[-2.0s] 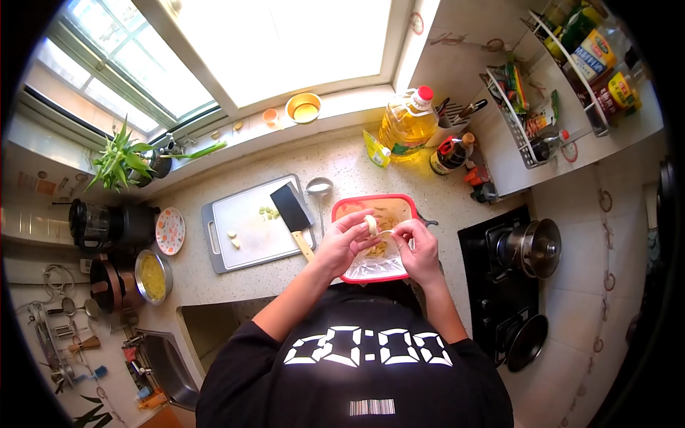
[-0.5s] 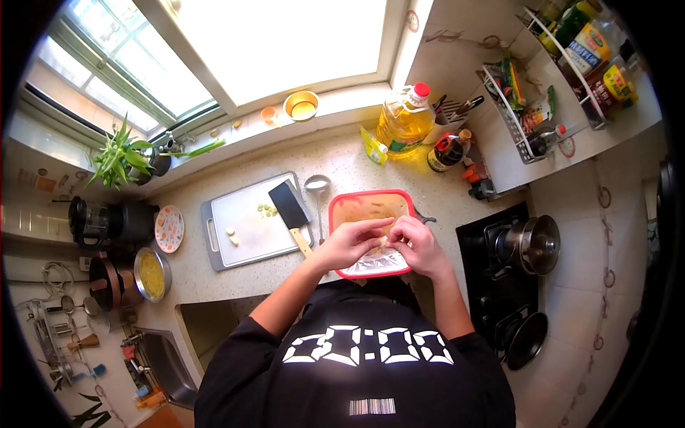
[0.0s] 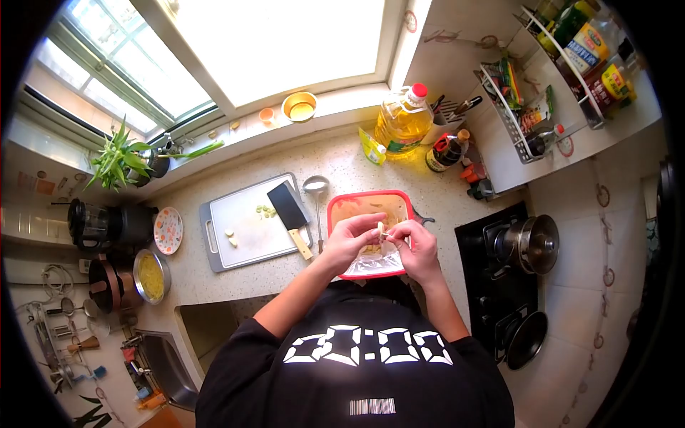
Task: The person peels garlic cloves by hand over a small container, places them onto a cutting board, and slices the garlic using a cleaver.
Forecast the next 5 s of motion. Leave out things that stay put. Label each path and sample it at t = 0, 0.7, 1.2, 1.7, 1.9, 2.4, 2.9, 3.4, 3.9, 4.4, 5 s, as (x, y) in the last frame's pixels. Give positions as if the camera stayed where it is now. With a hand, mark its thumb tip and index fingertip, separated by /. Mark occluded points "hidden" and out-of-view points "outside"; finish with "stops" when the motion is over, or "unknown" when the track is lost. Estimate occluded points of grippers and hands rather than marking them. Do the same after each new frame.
garlic clove: (381, 228) (373, 222) (372, 224) (375, 227) (374, 229) (370, 226) (365, 222) (363, 221) (362, 219) (357, 215) (351, 216)
left hand: (378, 230)/(384, 216) (370, 223)/(373, 210) (368, 225)/(370, 215) (372, 232)/(371, 223) (372, 234)/(372, 223) (372, 231)/(371, 211) (360, 227)/(365, 210) (358, 224)/(364, 207) (360, 225)/(363, 205) (353, 221)/(356, 204) (345, 222)/(352, 201)
right hand: (394, 237)/(397, 237) (394, 232)/(400, 231) (377, 236)/(381, 222) (382, 234)/(384, 231) (383, 234)/(384, 232) (381, 234)/(384, 231) (390, 231)/(392, 227) (388, 238)/(386, 232) stops

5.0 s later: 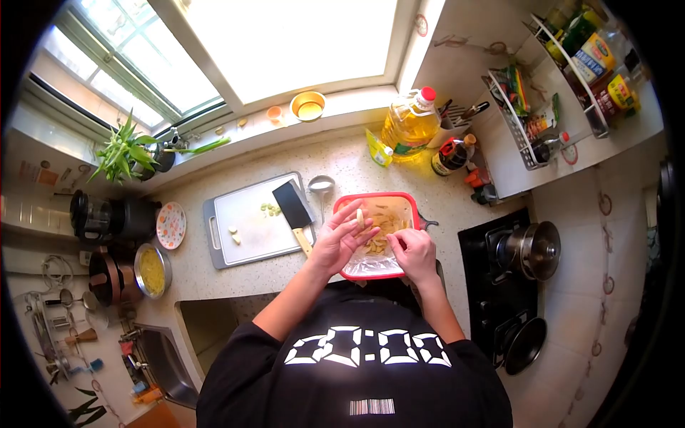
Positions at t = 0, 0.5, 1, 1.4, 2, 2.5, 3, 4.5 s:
red-rimmed plastic container: (376, 235) (376, 235) (376, 235) (376, 235) (370, 235) (376, 235) (374, 236) (339, 420)
garlic clove: (360, 216) (358, 217) (371, 233) (291, 220) (226, 241) (225, 243) hidden hidden
left hand: (353, 222)/(359, 202) (352, 217)/(364, 207) (367, 227)/(374, 235) (293, 222)/(293, 212) (230, 239)/(226, 241) (262, 241)/(262, 237) (339, 256)/(336, 254) (358, 415)/(358, 415)
right hand: (390, 240)/(394, 236) (396, 238)/(400, 236) (382, 238)/(388, 228) (402, 238)/(405, 236) (412, 236)/(415, 239) (416, 240)/(420, 230) (415, 232)/(417, 232) (329, 412)/(326, 409)

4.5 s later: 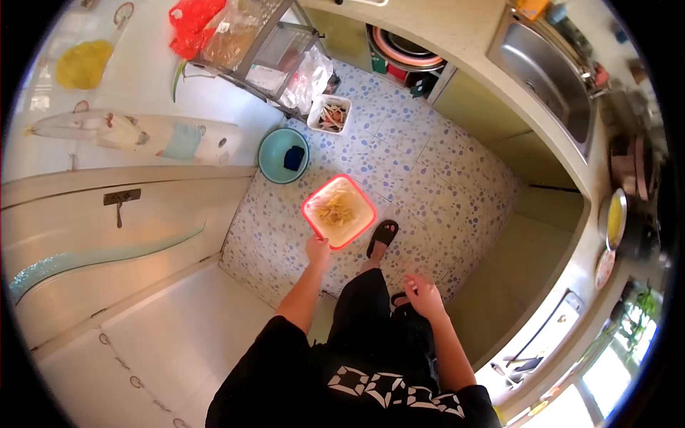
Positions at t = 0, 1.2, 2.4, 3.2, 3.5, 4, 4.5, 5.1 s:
red-rimmed plastic container: (338, 212) (367, 234) hidden hidden hidden hidden hidden hidden
cleaver with wooden handle: (524, 366) (524, 366) (526, 364) (531, 370) (540, 356) (544, 346) stops
garlic clove: hidden hidden (569, 327) (561, 341) (562, 342) (561, 339) stops
left hand: (327, 237)/(325, 234) (422, 216)/(421, 206) (565, 323)/(566, 328) (559, 333)/(558, 340) (561, 335)/(560, 341) (559, 335)/(560, 336) stops
right hand: (406, 286)/(408, 276) (477, 350)/(474, 353) (523, 361)/(521, 370) (531, 372)/(524, 375) (535, 363)/(530, 367) (539, 356)/(530, 359) stops

